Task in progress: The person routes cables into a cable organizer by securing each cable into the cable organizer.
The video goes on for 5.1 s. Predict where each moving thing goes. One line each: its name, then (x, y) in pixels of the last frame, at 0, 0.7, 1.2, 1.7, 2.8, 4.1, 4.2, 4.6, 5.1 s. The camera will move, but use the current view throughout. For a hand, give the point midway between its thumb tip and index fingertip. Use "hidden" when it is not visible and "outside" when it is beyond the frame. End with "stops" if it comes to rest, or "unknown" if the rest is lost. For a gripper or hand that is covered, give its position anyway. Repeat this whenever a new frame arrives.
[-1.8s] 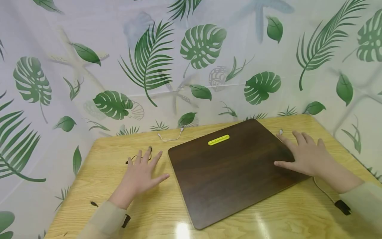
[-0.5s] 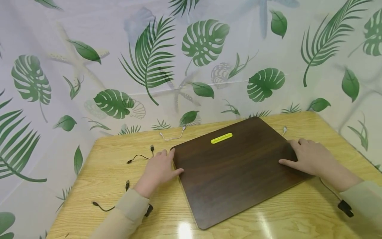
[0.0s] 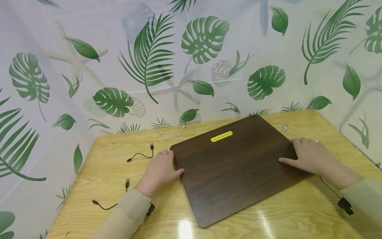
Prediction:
dark wooden board with yellow cable organizer: (237, 166) (237, 166) (234, 166) (227, 168) (219, 169) (211, 170) stops
left hand: (185, 158) (188, 160) (188, 160) (182, 160) (176, 155) (171, 156) (171, 156) (171, 161) (171, 176)
right hand: (286, 149) (287, 150) (286, 152) (282, 156) (279, 166) (273, 171) (273, 171) (273, 171) (267, 174)

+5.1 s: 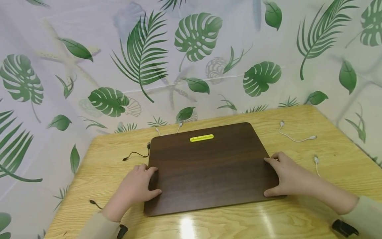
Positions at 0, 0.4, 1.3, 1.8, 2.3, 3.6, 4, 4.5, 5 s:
left hand: (167, 175) (170, 192) (167, 193) (159, 186) (150, 181) (122, 185) (122, 188) (125, 196) (127, 200)
right hand: (264, 171) (264, 175) (257, 169) (240, 159) (220, 154) (178, 155) (165, 161) (159, 169) (149, 176)

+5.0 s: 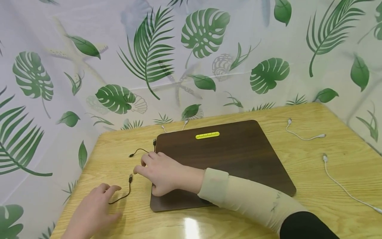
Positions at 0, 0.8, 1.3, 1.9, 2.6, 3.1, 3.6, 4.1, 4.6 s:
short black USB cable: (119, 200) (119, 200) (119, 200) (122, 204) (126, 209) (124, 208) (122, 205) (126, 199) (137, 192)
left hand: (134, 196) (133, 198) (133, 201) (134, 206) (133, 207) (133, 207) (131, 203) (132, 199) (140, 192)
right hand: (155, 173) (148, 182) (144, 187) (147, 191) (151, 195) (151, 195) (151, 190) (154, 181) (161, 175)

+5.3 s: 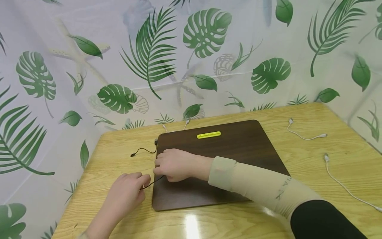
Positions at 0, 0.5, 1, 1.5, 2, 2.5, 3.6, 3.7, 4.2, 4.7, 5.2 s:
short black USB cable: (152, 183) (161, 178) (168, 175) (172, 172) (177, 169) (180, 165) (187, 156) (188, 154) (190, 151) (193, 147) (194, 146)
left hand: (150, 183) (158, 179) (164, 177) (169, 174) (174, 169) (177, 165) (184, 156) (185, 155) (186, 151) (189, 148) (190, 147)
right hand: (173, 168) (180, 164) (185, 161) (190, 158) (193, 154) (196, 152) (202, 143) (203, 142) (205, 138) (207, 135) (206, 133)

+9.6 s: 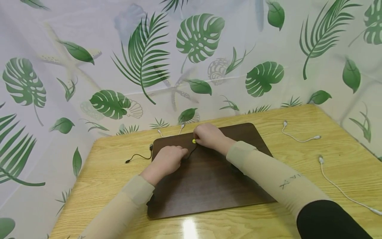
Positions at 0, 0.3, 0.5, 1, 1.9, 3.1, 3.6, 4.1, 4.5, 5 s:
short black USB cable: (191, 153) (191, 155) (191, 156) (190, 157) (194, 145) stops
left hand: (188, 154) (186, 156) (186, 157) (183, 158) (173, 158) (158, 157) (151, 157) (146, 155) (144, 154) (143, 153)
right hand: (201, 139) (202, 139) (203, 138) (204, 138) (192, 142) (177, 152) (171, 154) (168, 155) (166, 155) (163, 156)

